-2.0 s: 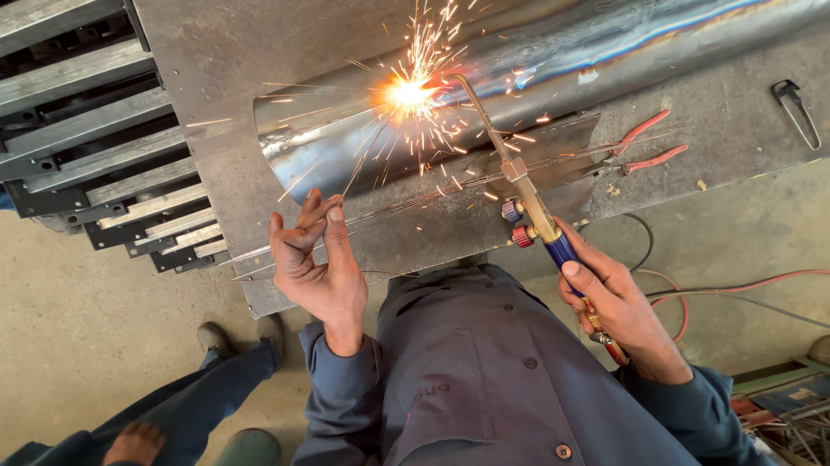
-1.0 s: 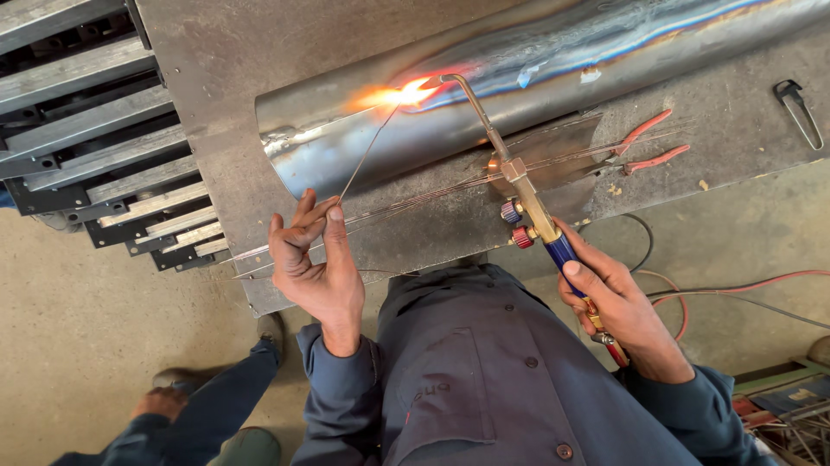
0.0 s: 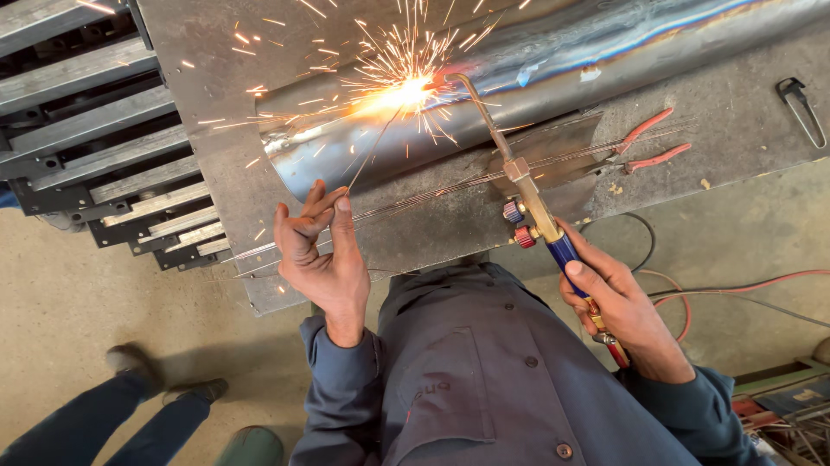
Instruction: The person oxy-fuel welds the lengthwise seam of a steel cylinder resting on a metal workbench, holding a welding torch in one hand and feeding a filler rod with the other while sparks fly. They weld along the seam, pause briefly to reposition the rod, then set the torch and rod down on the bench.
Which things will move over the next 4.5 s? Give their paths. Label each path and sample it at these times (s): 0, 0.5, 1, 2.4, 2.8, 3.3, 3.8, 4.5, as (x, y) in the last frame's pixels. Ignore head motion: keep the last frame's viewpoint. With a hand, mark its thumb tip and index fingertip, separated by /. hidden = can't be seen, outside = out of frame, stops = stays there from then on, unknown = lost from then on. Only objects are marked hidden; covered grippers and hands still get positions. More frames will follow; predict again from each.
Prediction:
brass welding torch with blue handle: (536, 207) (533, 205) (533, 203) (535, 202) (530, 205) (526, 204) (516, 210) (513, 216)
short thin filler rod: (370, 155) (362, 157) (364, 155) (361, 162) (355, 162) (356, 160) (356, 165) (350, 167)
left hand: (344, 201)/(334, 222) (342, 199)/(332, 220) (343, 197)/(332, 220) (344, 197)/(334, 205) (340, 198)/(330, 206) (340, 197)/(331, 207) (334, 205)/(324, 213) (325, 197)/(312, 205)
right hand: (570, 265)/(554, 221) (566, 264)/(551, 220) (568, 261)/(552, 217) (567, 263)/(554, 217) (562, 264)/(549, 218) (559, 264)/(548, 217) (554, 269)/(540, 227) (544, 271)/(532, 223)

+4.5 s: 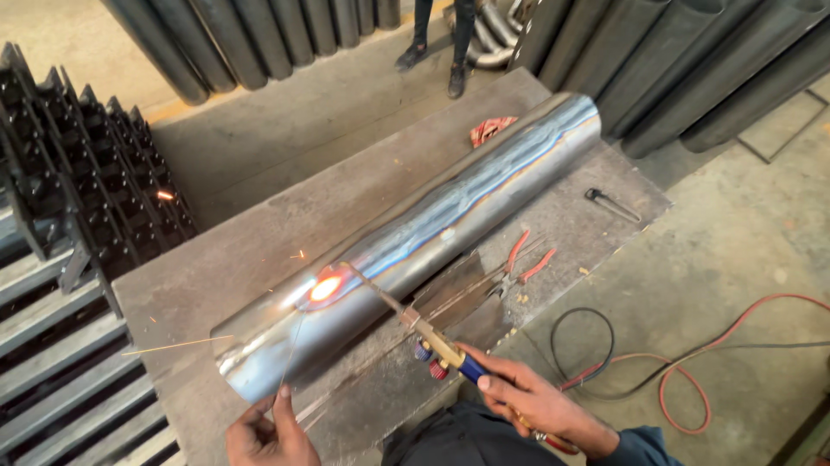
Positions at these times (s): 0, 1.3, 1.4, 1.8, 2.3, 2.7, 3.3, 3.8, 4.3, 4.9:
brass welding torch with blue handle: (440, 346) (446, 334) (448, 335) (460, 328) (471, 320) (472, 315) (519, 284) (491, 314) (453, 323) (456, 325)
short thin filler rod: (293, 353) (273, 369) (272, 372) (359, 394) (356, 388) stops
long thin filler rod: hidden hidden hidden hidden (362, 372) (351, 387) outside outside outside outside
left hand: (281, 388)/(271, 401) (297, 384)/(289, 391) (293, 398)/(287, 405) (348, 402)/(343, 406) (329, 402)/(330, 389) (325, 422)/(326, 401) outside outside outside outside
right hand: (480, 382)/(459, 345) (487, 374)/(467, 337) (491, 375)/(470, 338) (502, 370)/(480, 333) (513, 364)/(490, 327) (513, 360)/(491, 324) (550, 341)/(529, 299) (531, 364)/(512, 324) (497, 365)/(477, 327) (499, 366)/(479, 330)

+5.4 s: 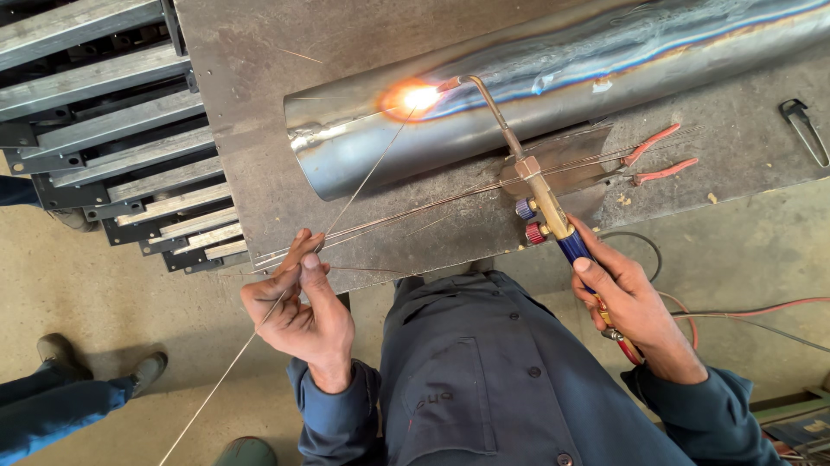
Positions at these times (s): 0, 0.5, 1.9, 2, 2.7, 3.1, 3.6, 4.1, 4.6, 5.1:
brass welding torch with blue handle: (547, 205) (542, 206) (535, 205) (535, 205) (531, 203) stops
left hand: (308, 257)/(290, 282) (310, 258)/(292, 282) (306, 252)/(292, 277) (306, 252)/(292, 277) (306, 248)/(292, 274) (306, 247)/(293, 271) stops
right hand: (578, 263)/(566, 220) (575, 263)/(564, 219) (567, 262)/(556, 217) (567, 262)/(556, 217) (564, 260)/(553, 215) stops

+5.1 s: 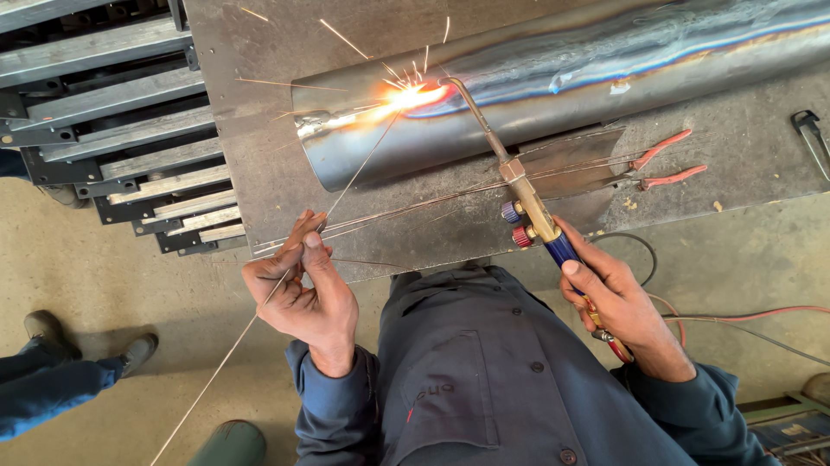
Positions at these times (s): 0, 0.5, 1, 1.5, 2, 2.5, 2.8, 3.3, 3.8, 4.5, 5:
left hand: (311, 236)/(296, 258) (315, 233)/(299, 253) (316, 232)/(301, 251) (316, 229)/(301, 248) (316, 228)/(302, 247) (317, 226)/(302, 246) (315, 225)/(301, 244) (314, 223)/(302, 241) (301, 250)/(286, 276) (306, 244)/(291, 266) (307, 244)/(291, 264)

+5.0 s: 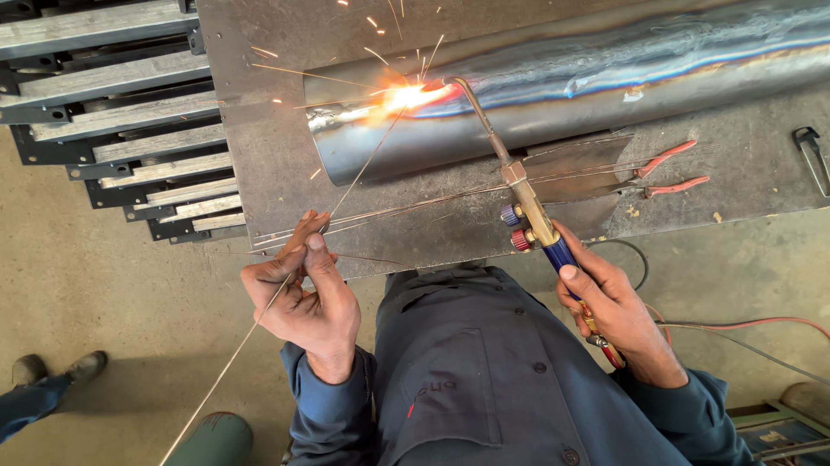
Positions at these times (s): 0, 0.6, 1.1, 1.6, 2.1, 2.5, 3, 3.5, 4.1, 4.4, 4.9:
left hand: (315, 238)/(298, 258) (314, 237)/(298, 257) (314, 234)/(297, 256) (314, 231)/(299, 252) (314, 230)/(299, 251) (318, 227)/(304, 248) (314, 227)/(301, 250) (313, 224)/(300, 244) (314, 224)/(299, 240) (313, 222)/(300, 239) (296, 255)/(282, 272)

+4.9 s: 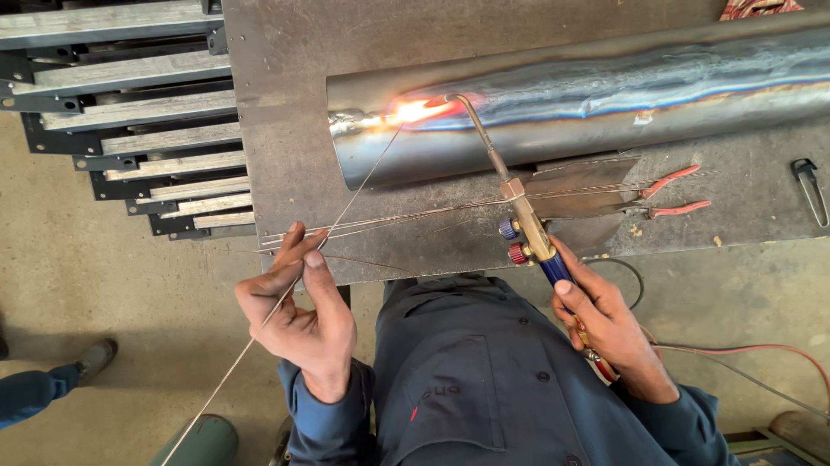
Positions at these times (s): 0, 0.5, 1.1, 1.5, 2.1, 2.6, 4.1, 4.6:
left hand: (311, 254)/(296, 271) (312, 251)/(301, 274) (309, 247)/(299, 270) (308, 245)/(297, 268) (310, 244)/(298, 268) (312, 241)/(298, 265) (314, 234)/(303, 255) (316, 232)/(305, 247)

